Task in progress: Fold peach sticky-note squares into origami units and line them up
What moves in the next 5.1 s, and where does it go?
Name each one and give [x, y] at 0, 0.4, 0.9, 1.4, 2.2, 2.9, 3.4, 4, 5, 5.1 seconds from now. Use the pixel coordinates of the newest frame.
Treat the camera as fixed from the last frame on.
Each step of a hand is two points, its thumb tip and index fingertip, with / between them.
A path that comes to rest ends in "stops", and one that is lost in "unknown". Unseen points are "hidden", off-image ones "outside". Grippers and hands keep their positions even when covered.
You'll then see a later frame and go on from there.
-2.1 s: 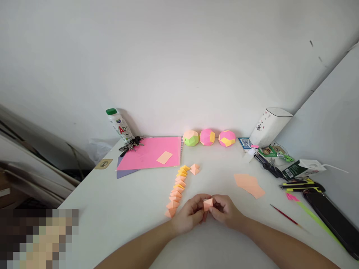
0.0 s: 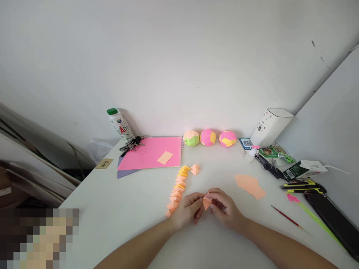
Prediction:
folded peach origami unit: [206, 203] [209, 206] [208, 204] [206, 201] [205, 198] [204, 189] [194, 174] stops
left hand: [205, 198]/[209, 201] [206, 198]/[204, 209] [205, 198]/[202, 206] [202, 193]/[199, 198] [201, 192]/[199, 195] [219, 247]/[224, 215] [221, 265]/[226, 215] unknown
right hand: [211, 204]/[206, 199] [212, 203]/[206, 203] [208, 205]/[209, 210] [211, 200]/[210, 203] [211, 198]/[209, 202] [209, 186]/[209, 188] [198, 174]/[197, 174] [205, 177]/[204, 176] [250, 185]/[243, 182] [248, 185]/[243, 184]

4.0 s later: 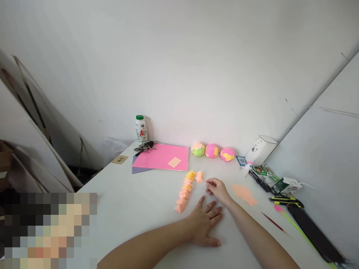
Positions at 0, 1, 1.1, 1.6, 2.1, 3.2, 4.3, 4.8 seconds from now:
peach sticky-note square: [240, 191] [237, 191] [237, 192] [215, 191] [212, 198] stops
right hand: [208, 183]/[206, 182] [244, 194]/[238, 192] [243, 194]/[238, 193] [220, 189]/[216, 193] [214, 199]/[211, 206] [213, 198]/[215, 203] stops

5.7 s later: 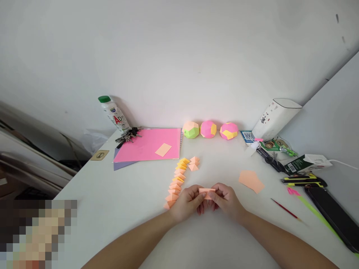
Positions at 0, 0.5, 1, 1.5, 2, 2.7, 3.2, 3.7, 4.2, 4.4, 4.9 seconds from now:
left hand: [207, 192]/[207, 197] [210, 196]/[205, 204] [209, 197]/[208, 204] [209, 199]/[206, 206] [209, 196]/[207, 202] [199, 184]/[199, 192] [204, 190]/[203, 191] [204, 192]/[204, 191] [205, 188]/[207, 192] [204, 185]/[205, 192] [207, 188]/[206, 196]
right hand: [210, 191]/[211, 197] [211, 191]/[212, 198] [210, 193]/[212, 199] [210, 204]/[209, 204] [209, 197]/[210, 199] [211, 192]/[213, 198] [210, 193]/[203, 193] [213, 195]/[203, 192] [211, 196]/[209, 185] [209, 199]/[211, 196] [209, 194]/[205, 200]

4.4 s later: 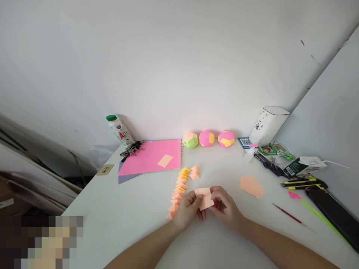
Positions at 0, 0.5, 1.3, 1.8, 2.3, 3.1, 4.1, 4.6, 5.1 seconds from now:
peach sticky-note square: [204, 198] [205, 197] [207, 197] [207, 196] [205, 198] [207, 198] [208, 205] [206, 201] [212, 194]
left hand: [204, 193]/[206, 200] [207, 196]/[207, 204] [210, 203]/[209, 206] [209, 201]/[210, 207] [207, 199]/[207, 202] [210, 202]/[209, 209] [210, 205]/[208, 213] [210, 203]/[207, 212] [207, 201]/[202, 206]
right hand: [211, 206]/[212, 204] [210, 202]/[207, 208] [211, 202]/[212, 208] [211, 201]/[213, 205] [210, 199]/[212, 209] [211, 199]/[213, 209] [212, 209]/[216, 209] [210, 204]/[212, 207] [214, 199]/[217, 204]

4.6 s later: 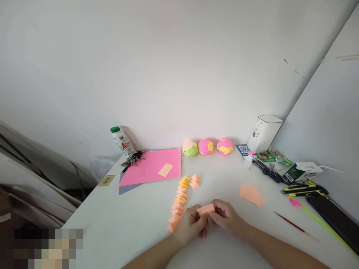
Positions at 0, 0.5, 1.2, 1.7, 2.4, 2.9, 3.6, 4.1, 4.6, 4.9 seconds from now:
peach sticky-note square: [206, 210] [212, 202] [209, 203] [211, 205] [210, 208] [208, 207] [205, 211] [207, 209] [208, 207] [208, 207]
left hand: [210, 212]/[207, 222] [207, 210]/[202, 216] [204, 203]/[202, 212] [206, 207]/[203, 212] [208, 206]/[205, 213] [208, 207]/[207, 213] [202, 202]/[199, 210] [205, 204]/[211, 214] [210, 209]/[209, 214] [210, 209]/[210, 215]
right hand: [210, 213]/[213, 216] [214, 207]/[217, 213] [215, 208]/[219, 219] [212, 207]/[214, 216] [210, 209]/[214, 215] [213, 205]/[215, 221] [212, 217]/[210, 218] [211, 210]/[211, 214] [211, 208]/[215, 213] [211, 207]/[214, 212]

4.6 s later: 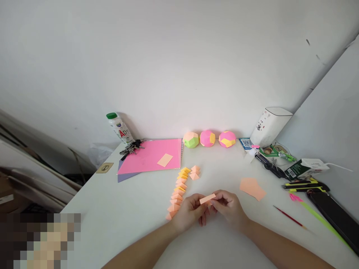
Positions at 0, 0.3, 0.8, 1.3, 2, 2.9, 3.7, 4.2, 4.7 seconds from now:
left hand: [210, 201]/[209, 206] [211, 202]/[209, 206] [210, 201]/[209, 206] [209, 200]/[209, 205] [208, 200]/[208, 204] [209, 210]/[207, 211] [207, 213]/[207, 213] [208, 212]/[208, 212] [207, 199]/[197, 200]
right hand: [211, 200]/[214, 205] [211, 199]/[214, 204] [211, 198]/[214, 203] [215, 194]/[216, 196] [211, 199]/[210, 205] [209, 209]/[208, 212] [214, 208]/[214, 198] [210, 207]/[209, 199] [212, 198]/[222, 196]

